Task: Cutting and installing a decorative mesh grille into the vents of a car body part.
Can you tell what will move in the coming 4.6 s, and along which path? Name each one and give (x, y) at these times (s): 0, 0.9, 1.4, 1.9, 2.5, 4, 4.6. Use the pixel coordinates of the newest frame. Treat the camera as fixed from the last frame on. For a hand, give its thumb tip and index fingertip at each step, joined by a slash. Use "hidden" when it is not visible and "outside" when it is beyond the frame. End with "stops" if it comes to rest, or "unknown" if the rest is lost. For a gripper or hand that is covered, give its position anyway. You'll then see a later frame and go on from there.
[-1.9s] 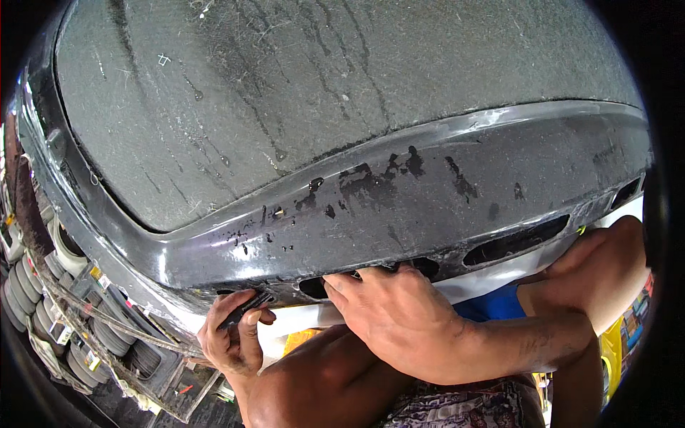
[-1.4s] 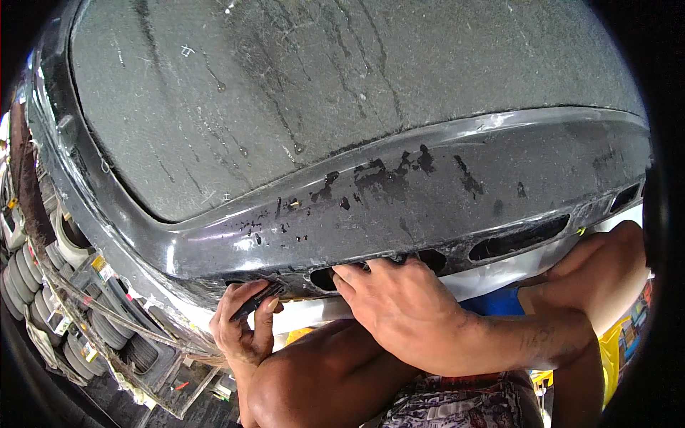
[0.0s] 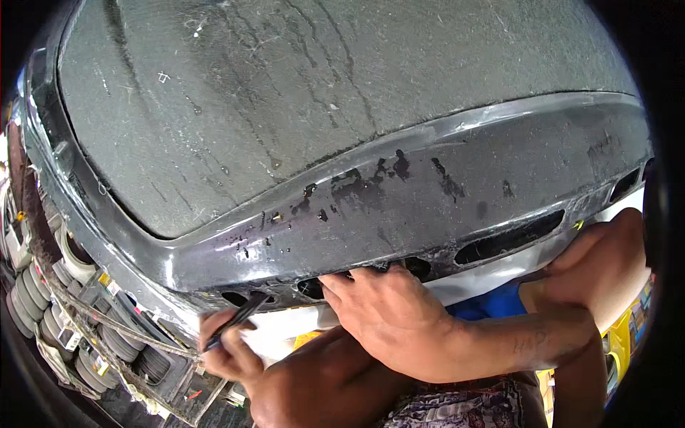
dark utility knife: (236, 319) (302, 306) (303, 306) (300, 299) (341, 285) (369, 273) (362, 297)
left hand: (233, 320)/(226, 315) (310, 308)/(304, 296) (315, 301)/(304, 289) (314, 295)/(303, 283) (353, 285)/(351, 269) (376, 272)/(389, 257) (360, 307)/(366, 293)
right hand: (358, 318)/(346, 288) (341, 304)/(337, 278) (354, 311)/(348, 278) (392, 305)/(388, 267) (389, 303)/(392, 274) (488, 280)/(480, 239) (453, 261)/(446, 241)

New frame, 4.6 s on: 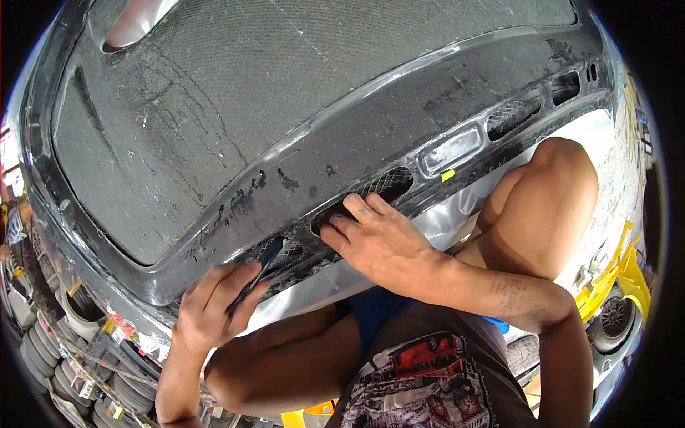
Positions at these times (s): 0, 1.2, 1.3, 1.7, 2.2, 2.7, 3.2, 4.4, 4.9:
dark utility knife: (257, 272) (268, 256) (267, 254) (273, 256) (267, 307) (311, 243) (313, 235) (269, 259) (269, 259)
left hand: (263, 282)/(252, 265) (272, 264)/(265, 247) (271, 263)/(265, 245) (276, 267)/(278, 254) (272, 320)/(255, 306) (313, 257)/(301, 240) (318, 243)/(307, 220) (278, 257)/(272, 245) (274, 261)/(265, 251)
right hand: (349, 244)/(339, 229) (344, 235)/(328, 220) (345, 236)/(327, 221) (345, 236)/(327, 223) (346, 233)/(325, 219) (333, 243)/(322, 229) (336, 243)/(324, 230) (344, 235)/(326, 223) (342, 233)/(326, 222)

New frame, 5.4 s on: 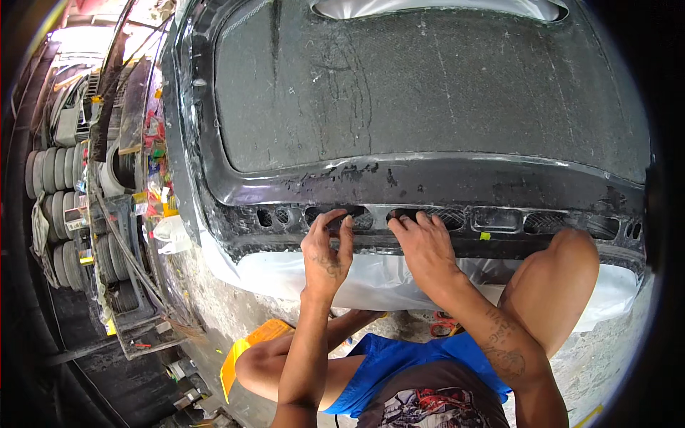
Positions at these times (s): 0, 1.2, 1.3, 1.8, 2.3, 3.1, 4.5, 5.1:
dark utility knife: (337, 221) (336, 218) (337, 219) (323, 219) (322, 222) (329, 225) (321, 224) (317, 230)
left hand: (348, 219)/(342, 211) (346, 215)/(340, 209) (348, 216)/(342, 210) (328, 220)/(323, 214) (327, 221)/(323, 217) (331, 225)/(327, 220) (325, 221)/(321, 217) (328, 226)/(320, 221)
right hand: (404, 239)/(396, 223) (406, 236)/(397, 221) (405, 237)/(397, 222) (402, 236)/(394, 222) (398, 237)/(391, 223) (404, 238)/(395, 222) (405, 238)/(396, 221) (391, 257)/(381, 227)

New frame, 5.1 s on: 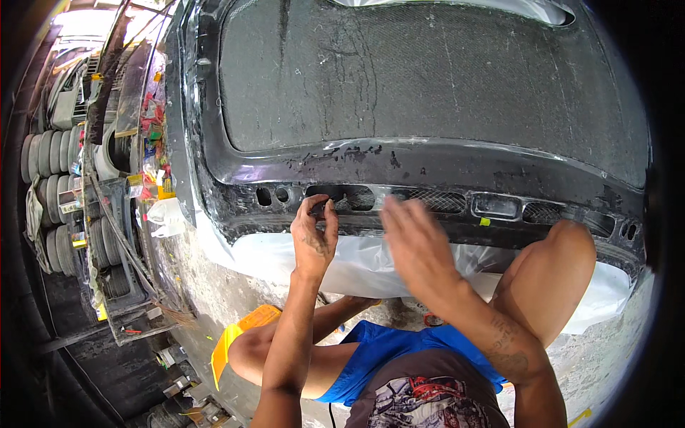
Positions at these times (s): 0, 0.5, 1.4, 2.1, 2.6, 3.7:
right hand: (393, 238)/(384, 208) (352, 224)/(351, 205) (358, 228)/(357, 212) stops

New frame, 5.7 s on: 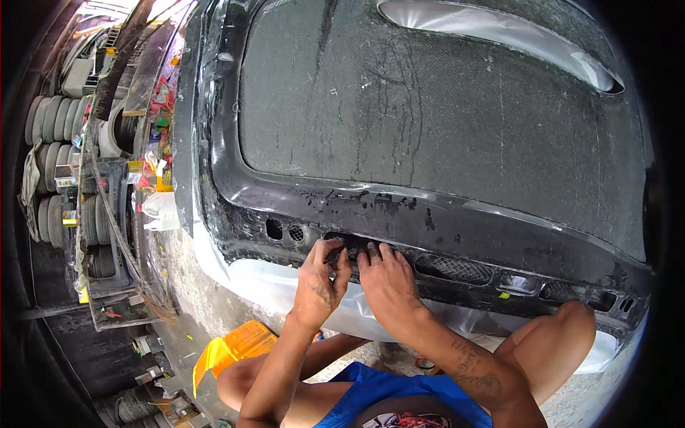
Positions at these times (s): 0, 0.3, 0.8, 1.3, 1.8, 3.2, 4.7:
dark utility knife: (335, 255) (316, 249) (322, 246) (330, 247) (315, 246) (332, 250) (250, 253)
left hand: (344, 253)/(340, 243) (326, 248)/(320, 242) (337, 244)/(331, 239) (343, 246)/(337, 240) (325, 243)/(319, 240) (340, 248)/(336, 239) (256, 253)/(254, 251)
right hand: (369, 273)/(369, 256) (368, 273)/(369, 254) (367, 275)/(368, 257) (370, 277)/(368, 258) (366, 272)/(363, 252) (364, 273)/(362, 255) (360, 271)/(353, 252)

